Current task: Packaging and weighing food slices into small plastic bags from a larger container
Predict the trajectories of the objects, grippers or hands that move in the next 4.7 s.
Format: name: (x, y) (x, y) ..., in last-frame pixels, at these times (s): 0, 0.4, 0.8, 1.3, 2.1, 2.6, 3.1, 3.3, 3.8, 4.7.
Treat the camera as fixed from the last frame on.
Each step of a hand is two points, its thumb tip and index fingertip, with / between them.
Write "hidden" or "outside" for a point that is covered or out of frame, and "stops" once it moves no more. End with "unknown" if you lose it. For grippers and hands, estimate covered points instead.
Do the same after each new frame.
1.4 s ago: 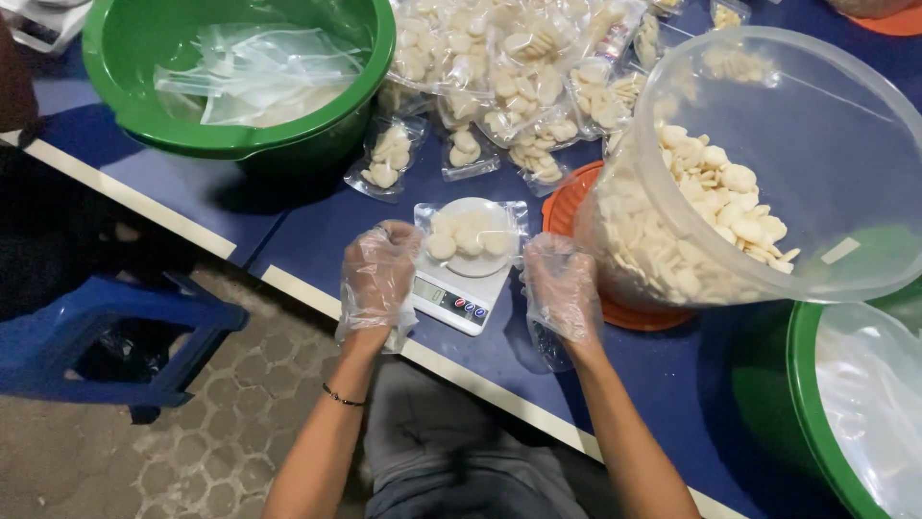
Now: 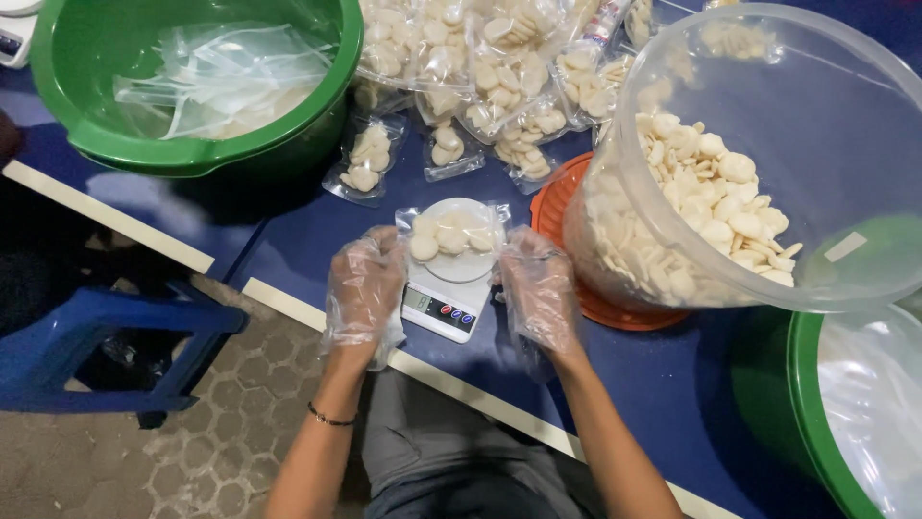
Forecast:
small clear plastic bag of pale slices: (452, 236) (478, 257) (523, 356) (540, 423) (554, 431) (565, 418) (586, 423) (578, 422) (582, 413) (586, 412)
left hand: (401, 240)/(398, 237) (440, 291)/(427, 270) (517, 348)/(503, 312) (531, 388)/(519, 396) (574, 389)/(578, 387) (574, 381)/(577, 381) (608, 400)/(604, 392) (584, 399)/(583, 393) (587, 386)/(586, 383) (573, 386)/(562, 373)
right hand: (502, 254)/(504, 238) (528, 260)/(531, 241) (578, 355)/(569, 343) (587, 424)/(576, 396) (591, 407)/(578, 392) (603, 395)/(601, 401) (615, 404)/(614, 411) (606, 404)/(606, 409) (609, 400)/(607, 400) (619, 400)/(616, 403)

